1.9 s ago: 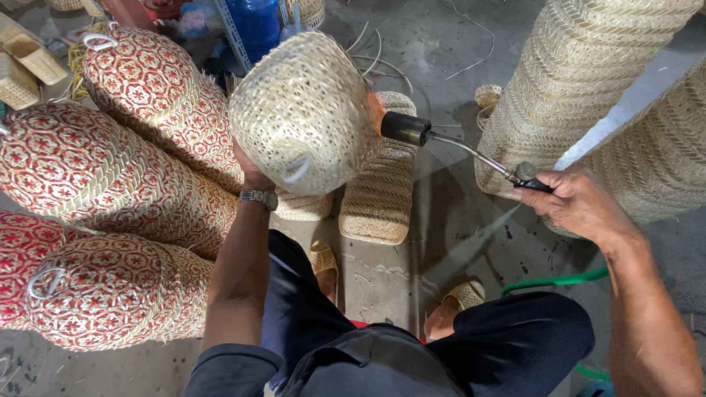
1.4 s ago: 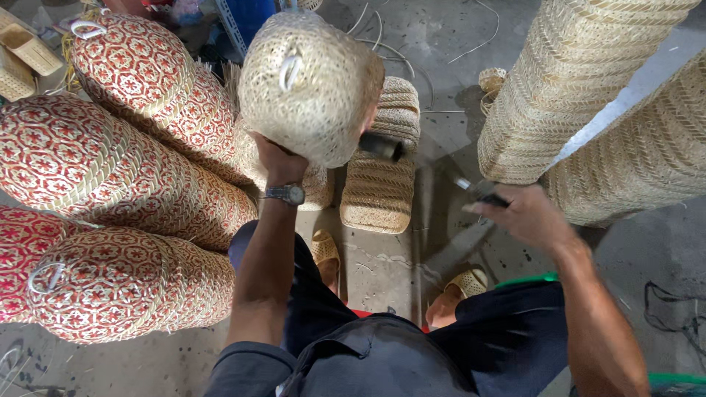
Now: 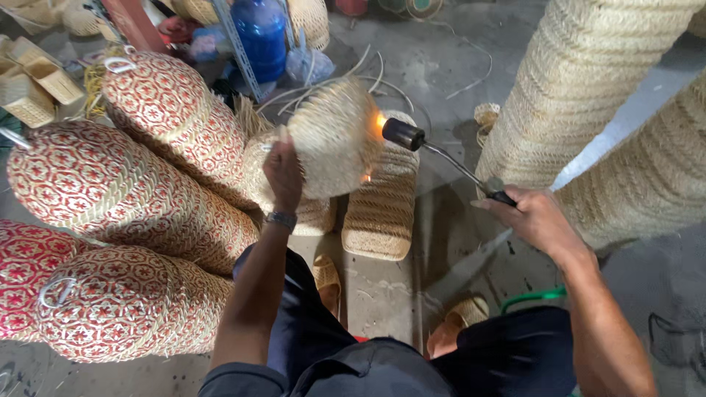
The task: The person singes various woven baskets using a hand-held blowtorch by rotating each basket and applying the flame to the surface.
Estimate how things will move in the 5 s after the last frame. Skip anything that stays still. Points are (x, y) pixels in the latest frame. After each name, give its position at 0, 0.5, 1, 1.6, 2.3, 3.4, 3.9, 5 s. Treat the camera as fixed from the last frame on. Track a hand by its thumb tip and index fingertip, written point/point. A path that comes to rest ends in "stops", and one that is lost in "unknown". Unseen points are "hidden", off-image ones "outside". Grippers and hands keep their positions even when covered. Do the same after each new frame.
gas blowtorch: (450, 161) (453, 154) (434, 177) (443, 198) (446, 167) (455, 160) (414, 192) (392, 189)
plain woven basket with white loop: (329, 138) (354, 155) (355, 158) (342, 148) (358, 186) (425, 243) (388, 182) (382, 172)
left hand: (286, 139)/(295, 154) (333, 168)/(335, 168) (329, 158)/(338, 165) (317, 153)/(322, 155) (365, 173)/(370, 170) (373, 236)/(377, 232) (359, 216)/(357, 195) (363, 214)/(344, 183)
right hand: (484, 210)/(492, 207) (488, 200)/(497, 196) (465, 216)/(474, 206) (473, 232)/(494, 234) (485, 217)/(480, 213) (476, 213)/(495, 216) (443, 228)/(455, 228) (419, 221)/(430, 223)

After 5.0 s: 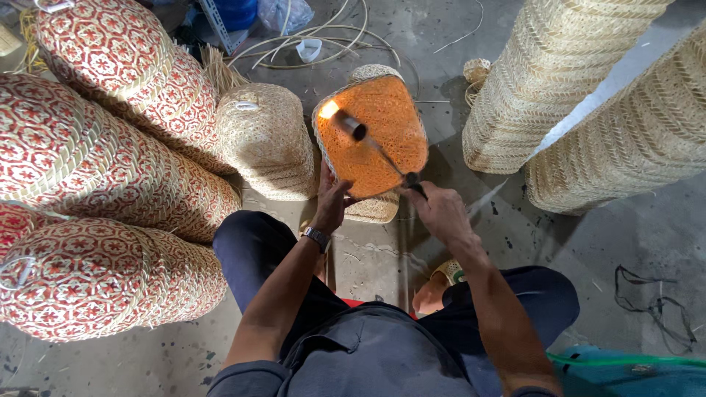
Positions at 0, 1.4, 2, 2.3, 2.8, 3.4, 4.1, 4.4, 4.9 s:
gas blowtorch: (382, 156) (405, 154) (470, 95) (455, 110) (430, 148) (388, 166) (383, 138) (401, 149) (430, 130)
plain woven basket with white loop: (371, 137) (340, 106) (398, 142) (408, 191) (387, 165) (358, 104) (338, 88) (324, 86) (328, 82)
left hand: (350, 182)/(330, 149) (337, 171)/(301, 142) (368, 196)/(362, 183) (353, 191)/(356, 184) (351, 193)/(348, 177) (333, 162)/(322, 143) (325, 155)/(313, 141) (318, 152)/(308, 143) (320, 147)/(308, 139)
right hand: (410, 190)/(421, 192) (430, 190)/(437, 193) (455, 161)/(460, 166) (468, 176)/(476, 180) (450, 190)/(455, 187) (415, 198)/(433, 200) (404, 178)/(418, 175) (423, 195)/(437, 190) (449, 180)/(462, 179)

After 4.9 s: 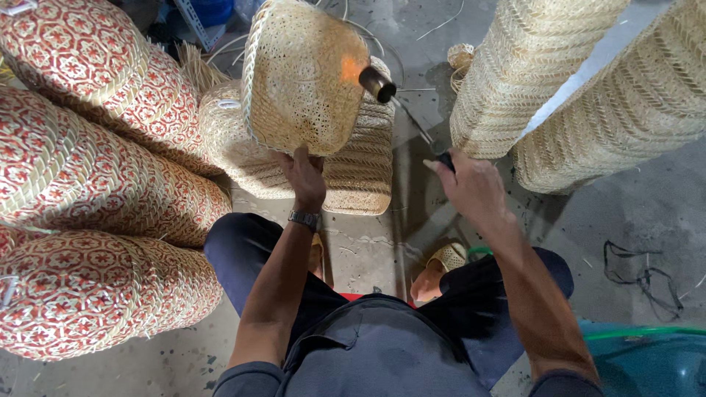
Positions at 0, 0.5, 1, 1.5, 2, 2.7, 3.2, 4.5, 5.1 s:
gas blowtorch: (410, 119) (390, 135) (439, 133) (420, 121) (392, 132) (472, 122) (450, 127) (349, 82) (359, 99)
plain woven basket with white loop: (306, 77) (337, 89) (331, 86) (355, 119) (372, 131) (243, 42) (227, 107) (240, 92) (231, 111)
left hand: (303, 145)/(291, 137) (323, 150)/(308, 136) (304, 133)/(301, 131) (317, 140)/(321, 134) (328, 146)/(333, 152) (193, 90)/(190, 45) (210, 161)/(201, 123) (258, 139)/(260, 130) (243, 129)/(244, 127)
right hand: (433, 167)/(447, 165) (420, 169)/(434, 165) (459, 177)/(470, 177) (438, 160)/(453, 160) (423, 172)/(431, 166) (487, 177)/(490, 190) (469, 177)/(474, 192) (397, 114)/(403, 118) (401, 124)/(402, 125)

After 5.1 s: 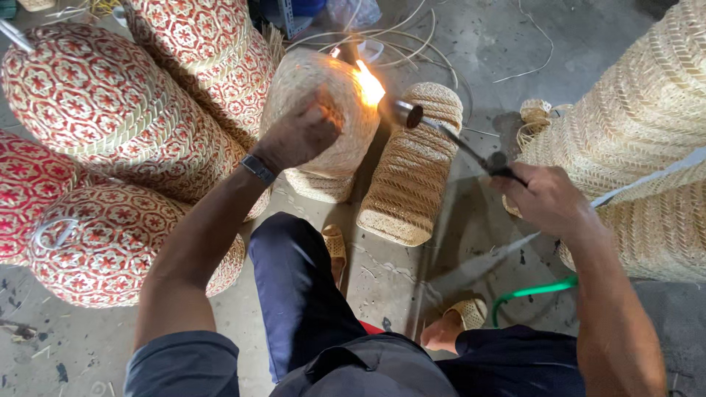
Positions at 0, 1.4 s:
gas blowtorch: (456, 141) (538, 171)
left hand: (326, 132)/(327, 131) (311, 73)/(305, 61)
right hand: (493, 182)/(491, 180) (547, 219)/(546, 235)

